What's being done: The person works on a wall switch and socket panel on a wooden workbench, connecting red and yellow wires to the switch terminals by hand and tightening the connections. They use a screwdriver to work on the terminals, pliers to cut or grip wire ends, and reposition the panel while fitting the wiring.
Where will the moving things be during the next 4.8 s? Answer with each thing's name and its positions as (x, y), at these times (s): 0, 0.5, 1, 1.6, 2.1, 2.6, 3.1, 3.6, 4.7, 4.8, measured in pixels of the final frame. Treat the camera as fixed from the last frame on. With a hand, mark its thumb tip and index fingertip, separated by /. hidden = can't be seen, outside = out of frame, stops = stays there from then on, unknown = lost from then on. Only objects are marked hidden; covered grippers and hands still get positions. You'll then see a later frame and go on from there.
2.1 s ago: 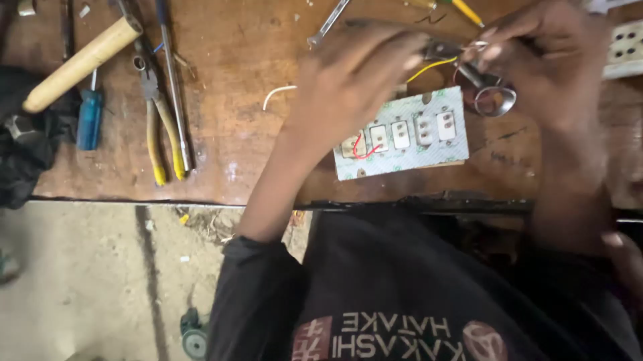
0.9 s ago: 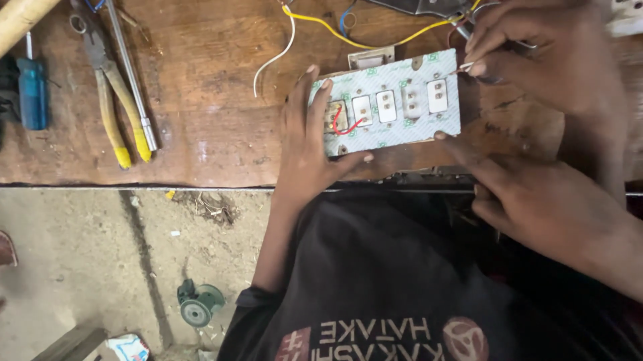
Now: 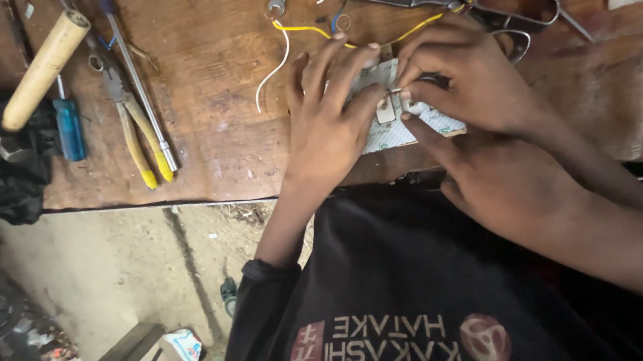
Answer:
white switch and socket panel: (391, 108) (397, 108) (410, 104) (406, 106) (364, 119) stops
short white wire: (422, 81) (428, 81) (433, 78) (432, 87) (417, 100) (416, 100) (422, 92) (427, 91) (475, 115) (447, 100)
left hand: (375, 100)/(375, 92) (373, 109)/(384, 89) (375, 106)/(392, 85) (384, 103)/(379, 89) (380, 108)/(371, 97) (382, 110)/(375, 101) (395, 108)/(388, 79) (397, 95)/(399, 101) (410, 115)/(416, 85) (395, 103)/(399, 81)
right hand: (406, 100)/(408, 88) (408, 95)/(413, 83) (411, 95)/(411, 81) (411, 94)/(408, 88) (409, 103)/(406, 97) (407, 104)/(404, 100) (415, 97)/(413, 78) (417, 99)/(424, 89) (453, 97)/(459, 117) (435, 95)/(437, 88)

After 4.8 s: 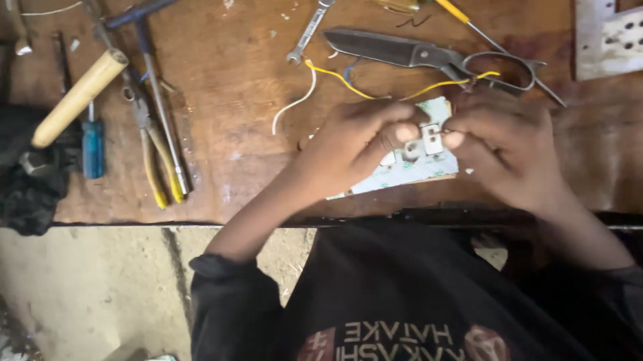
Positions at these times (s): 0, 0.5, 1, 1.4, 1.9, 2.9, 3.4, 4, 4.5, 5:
white switch and socket panel: (394, 153) (394, 153) (394, 153) (394, 153) (403, 148) stops
short white wire: (458, 143) (474, 152) (447, 140) (477, 154) (448, 132) (448, 127) (430, 131) (434, 132) (429, 133) (427, 134)
left hand: (414, 139)/(418, 121) (424, 154)/(428, 138) (419, 131)/(421, 126) (419, 145)/(422, 131) (391, 191)/(367, 124) (392, 196)/(374, 114) (394, 190)/(375, 120) (390, 193)/(379, 123) stops
right hand: (448, 138)/(449, 133) (439, 140)/(447, 140) (439, 140)/(447, 135) (462, 143)/(449, 149) (429, 136)/(432, 131) (428, 131)/(436, 131) (428, 135)/(429, 135) (436, 131)/(435, 131) (429, 131)/(435, 133) (427, 134)/(428, 133)

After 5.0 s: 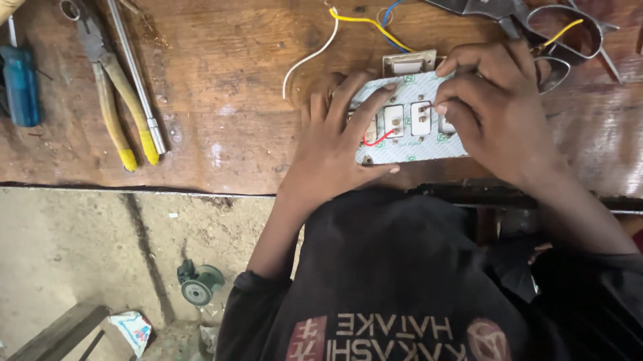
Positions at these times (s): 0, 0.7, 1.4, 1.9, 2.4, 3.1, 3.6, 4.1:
white switch and socket panel: (419, 118) (415, 124) (407, 125) (400, 125) (406, 125) (389, 133) (407, 124) (412, 129)
short white wire: (440, 104) (449, 109) (458, 114) (459, 109) (460, 102) (460, 97) stops
left hand: (394, 170)/(389, 91) (394, 171)/(387, 96) (391, 174)/(381, 96) (392, 171)/(380, 97) (393, 168)/(382, 94) (392, 170)/(385, 100) (387, 173)/(388, 97) (389, 183)/(389, 99)
right hand: (441, 104)/(443, 103) (430, 116)/(434, 112) (445, 117)/(436, 110) (434, 110)/(433, 109) (440, 119)/(436, 112) (435, 114)/(422, 108) outside/(631, 1) (571, 98)/(560, 85)

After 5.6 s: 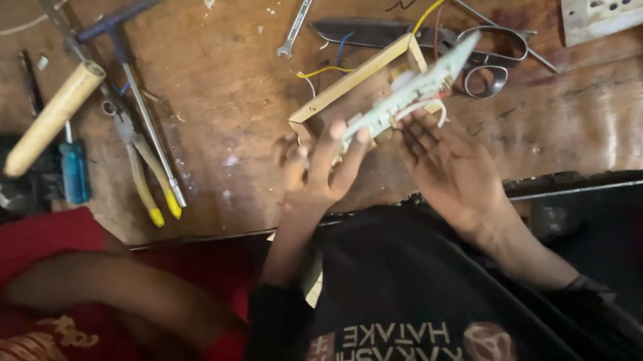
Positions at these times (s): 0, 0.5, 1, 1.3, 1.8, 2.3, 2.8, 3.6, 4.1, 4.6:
white switch and socket panel: (402, 101) (416, 131) (384, 29) (394, 90) (400, 29) (385, 93) (384, 113) (408, 172) (411, 168) (405, 165)
short white wire: (430, 103) (430, 103) (430, 103) (430, 103) (430, 103) (430, 103) (397, 103) (424, 163) (411, 166) (433, 154)
thin dark red wire: (438, 65) (438, 65) (438, 65) (438, 65) (438, 65) (438, 65) (448, 128) (447, 172) (409, 165) (448, 154)
left hand: (360, 137)/(365, 130) (371, 118)/(379, 168) (354, 54)/(359, 96) (346, 126)/(348, 165) (338, 74)/(351, 90) (367, 157)/(336, 96) (381, 170)/(345, 113) (390, 223)/(365, 164) (396, 227)/(368, 155) (395, 225)/(335, 148)
right hand: (446, 119)/(420, 111) (443, 38)/(403, 20) outside outside (450, 31)/(413, 18) (538, 94)/(537, 82) (412, 97)/(398, 101) (419, 122)/(417, 124) (389, 146)/(384, 136) (406, 167)/(400, 162)

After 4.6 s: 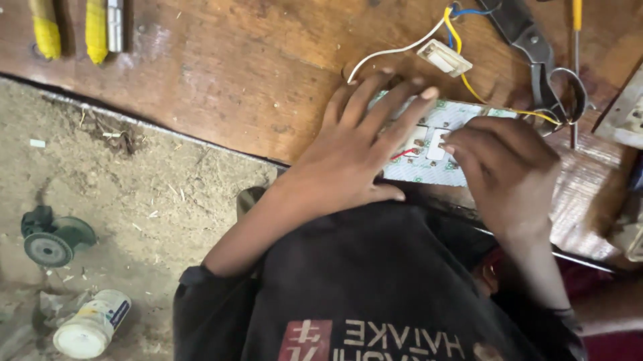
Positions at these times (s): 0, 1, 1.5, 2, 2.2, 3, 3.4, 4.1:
white switch and socket panel: (437, 143) (464, 139) (464, 139) (464, 139) (464, 139) (464, 139) (471, 139) (504, 131)
short white wire: (478, 149) (492, 141) (492, 141) (492, 141) (492, 141) (492, 141) (505, 135) (536, 141)
small white module with yellow, blue and white wires: (444, 58) (444, 58) (471, 50) (539, 12) outside stops
thin dark red wire: (481, 153) (514, 159) stops
left hand: (399, 198)/(428, 92) (412, 118)/(430, 52) (490, 13)/outside unknown
right hand: (452, 149)/(455, 143) (497, 156)/(492, 147) (519, 170)/(520, 165) (529, 176)/(524, 174) (506, 176)/(509, 176) (485, 162)/(487, 154) (498, 164)/(506, 153) (453, 176)/(451, 172)

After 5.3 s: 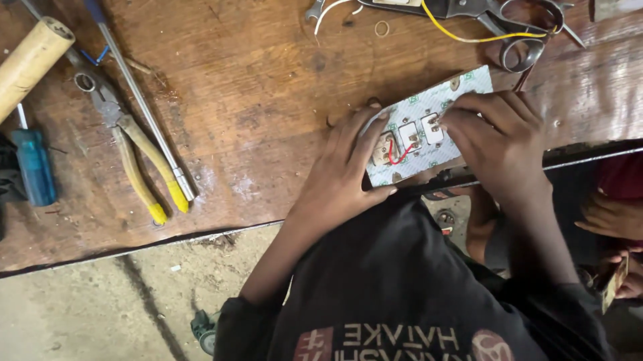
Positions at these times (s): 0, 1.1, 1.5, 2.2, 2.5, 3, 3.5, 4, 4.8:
rectangular wooden frame: hidden (432, 131) (432, 130) (431, 130) (428, 132) (426, 133) (425, 142) (422, 141) (416, 140)
left hand: (392, 195)/(384, 116) (397, 193)/(395, 132) (393, 191)/(398, 135) (393, 189)/(394, 128) (396, 191)/(397, 132) (395, 194)/(395, 130) (391, 192)/(394, 132) (390, 194)/(392, 133) (387, 188)/(384, 130)
right hand: (446, 124)/(449, 118) (468, 142)/(441, 126) (463, 143)/(442, 127) (452, 135)/(443, 120) (434, 131)/(449, 124) (469, 141)/(440, 117) (471, 128)/(435, 122) (458, 124)/(438, 115) (455, 124)/(428, 114)

